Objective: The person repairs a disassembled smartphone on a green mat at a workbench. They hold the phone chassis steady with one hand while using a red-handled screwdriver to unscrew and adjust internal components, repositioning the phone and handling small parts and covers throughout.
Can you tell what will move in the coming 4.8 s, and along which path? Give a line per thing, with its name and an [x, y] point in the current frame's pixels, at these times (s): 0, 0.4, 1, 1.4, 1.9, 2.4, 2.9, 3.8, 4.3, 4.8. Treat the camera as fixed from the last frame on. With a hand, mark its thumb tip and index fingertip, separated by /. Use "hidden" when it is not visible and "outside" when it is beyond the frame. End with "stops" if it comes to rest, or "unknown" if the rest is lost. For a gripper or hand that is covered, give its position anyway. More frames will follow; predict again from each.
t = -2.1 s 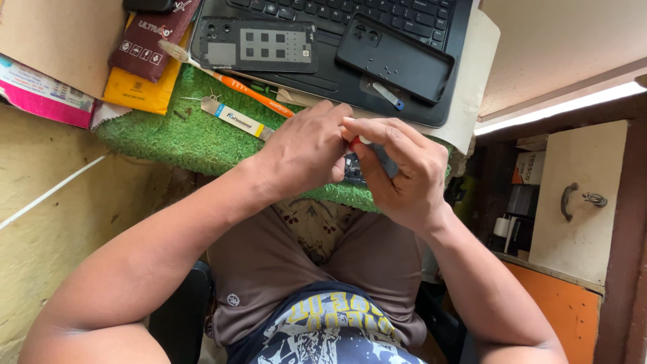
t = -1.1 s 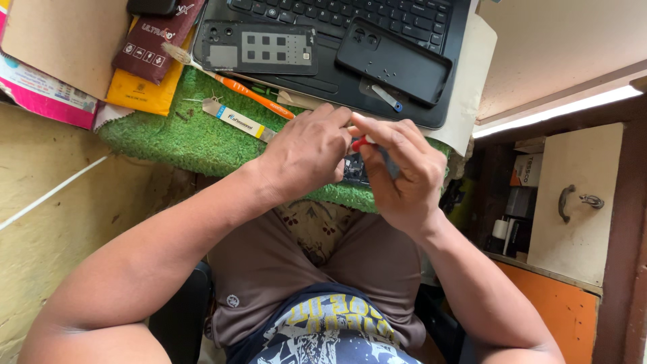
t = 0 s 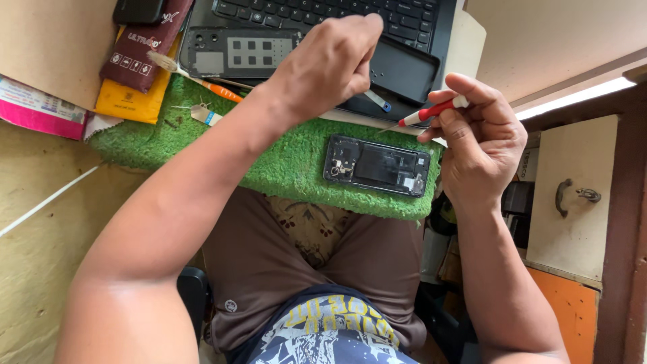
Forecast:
red and white screwdriver: [425, 114] [432, 110] [378, 158] [378, 159] [368, 169] hidden hidden [369, 174] [368, 180] [373, 173]
opened smartphone chassis: [377, 166] [377, 166] [373, 166] [373, 165] [370, 166] [368, 157] [376, 152] [378, 163] stops
left hand: [361, 62]/[357, 54] [363, 55]/[373, 53] [338, 186]/[336, 149] [338, 188]/[340, 150] [338, 188]/[340, 152] [343, 190]/[345, 170] [351, 187]/[350, 174] [345, 182]/[343, 177] [345, 182]/[344, 174] [346, 178]/[347, 172]
right hand: [448, 109]/[453, 80] [454, 105]/[461, 81] [384, 146]/[387, 118] [379, 149]/[385, 121] [365, 175]/[362, 149] [348, 191]/[345, 165] [360, 182]/[354, 162] [369, 184]/[367, 155] [369, 190]/[366, 162] [375, 176]/[369, 152]

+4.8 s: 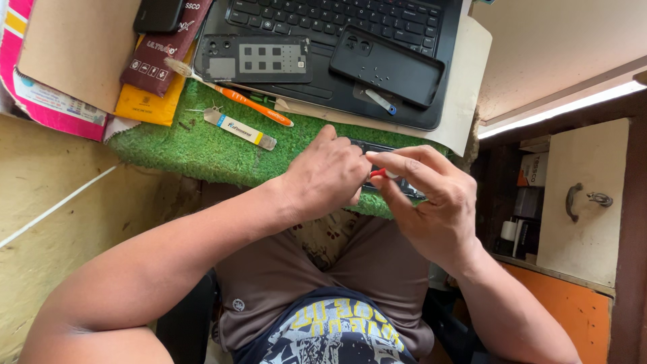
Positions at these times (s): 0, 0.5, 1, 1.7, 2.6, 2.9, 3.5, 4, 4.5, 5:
red and white screwdriver: [378, 174] [425, 152] [446, 142] [394, 146] [343, 168] [339, 166] hidden hidden hidden [349, 162]
left hand: [353, 181]/[354, 175] [349, 188]/[351, 176] [360, 106]/[352, 97] [352, 105]/[345, 101] [328, 172]/[333, 149] [329, 175]/[332, 148] [332, 176]/[336, 149] [332, 177]/[328, 162] stops
right hand: [380, 177]/[374, 154] [431, 152]/[437, 130] [453, 137]/[465, 121] [399, 139]/[409, 110] [349, 183]/[332, 153] [349, 166]/[329, 148] [334, 171]/[327, 143] [338, 167]/[330, 144] [347, 167]/[342, 145] [344, 164]/[345, 135]

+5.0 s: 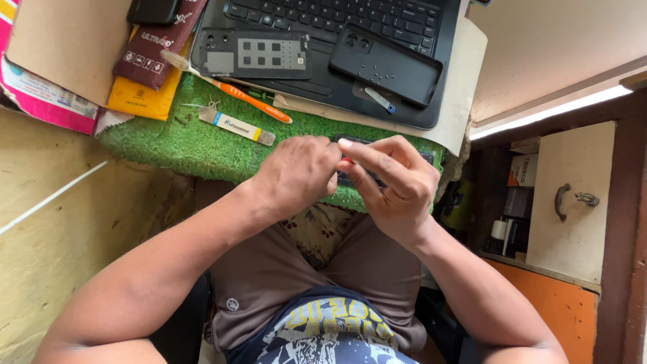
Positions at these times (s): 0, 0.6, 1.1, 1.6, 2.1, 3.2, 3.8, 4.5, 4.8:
red and white screwdriver: [347, 160] [363, 155] [388, 149] [371, 149] [359, 149] [357, 151] [356, 153] [350, 159] [374, 152]
right hand: [342, 162]/[344, 133] [365, 158]/[370, 134] [397, 139]/[398, 112] [381, 139]/[380, 113] [365, 147]/[371, 118] [362, 150]/[365, 124] [357, 151]/[355, 126] [340, 163]/[342, 138] [375, 154]/[382, 133]

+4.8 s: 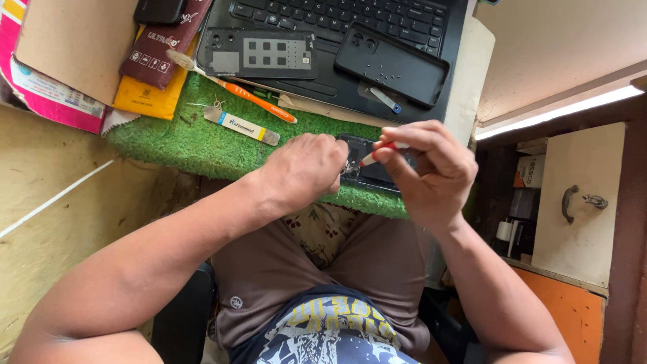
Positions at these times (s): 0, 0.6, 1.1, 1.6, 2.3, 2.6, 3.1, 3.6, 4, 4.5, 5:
red and white screwdriver: [378, 153] [375, 155] [373, 154] [418, 133] [471, 117] [463, 140] [454, 142] [394, 158] [409, 158] [395, 147] [451, 142]
opened smartphone chassis: [376, 166] [378, 165] [377, 163] [377, 165] [377, 165] [378, 168] [355, 152] [341, 141] [338, 143] [337, 140] [346, 169]
left hand: [328, 178]/[328, 163] [329, 161]/[325, 159] [326, 163]/[325, 159] [347, 92]/[345, 83] [376, 91]/[361, 81] [386, 207]/[397, 147] [348, 159]/[351, 146] [352, 131]/[332, 129] [346, 129]/[324, 126] [348, 126]/[328, 126] [346, 193]/[364, 159]
right hand: [380, 154]/[387, 133] [381, 143]/[384, 122] [378, 142]/[382, 122] [436, 122]/[443, 97] [488, 103]/[507, 83] [468, 130]/[486, 111] [468, 133]/[492, 100] [397, 165]/[393, 145] [407, 161]/[401, 140] [407, 150]/[407, 133] [456, 140]/[473, 115]

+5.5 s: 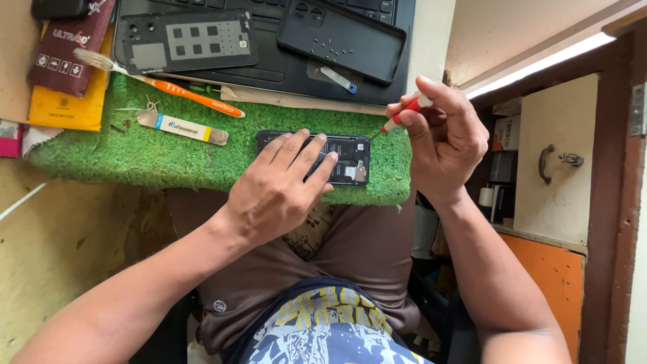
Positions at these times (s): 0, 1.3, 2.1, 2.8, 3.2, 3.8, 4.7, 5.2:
red and white screwdriver: [401, 116] [396, 118] [398, 123] [387, 131] [383, 132] [391, 127] [404, 117] [413, 113]
left hand: [327, 187]/[330, 152] [327, 188]/[330, 153] [329, 187]/[331, 155] [332, 188]/[334, 152] [356, 142]/[355, 132] [356, 147]/[353, 140] [357, 150]/[355, 140] [360, 138]/[357, 130]
right hand: [406, 110]/[418, 81] [391, 115]/[409, 88] [404, 115]/[401, 93] [374, 133]/[383, 100] [382, 139]/[376, 103] [377, 130]/[384, 100] [412, 111]/[413, 87] [425, 104]/[429, 81]

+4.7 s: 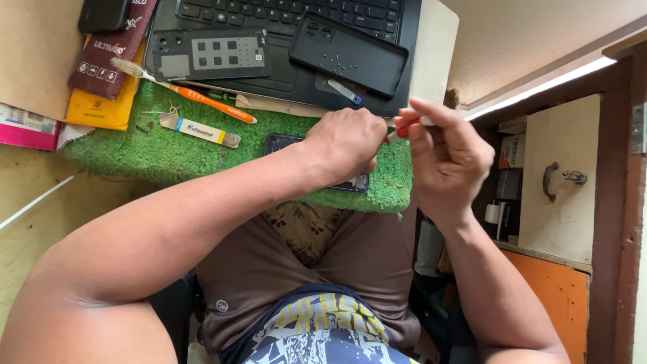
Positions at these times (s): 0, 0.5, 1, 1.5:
red and white screwdriver: [406, 128] [416, 125] [407, 128] [433, 122]
left hand: [363, 161]/[361, 151] [366, 149]/[363, 141] [361, 144]/[357, 146] [366, 140]/[365, 142]
right hand: [414, 123]/[415, 100] [428, 117]/[431, 95] [417, 119]/[421, 97] [445, 112]/[450, 94]

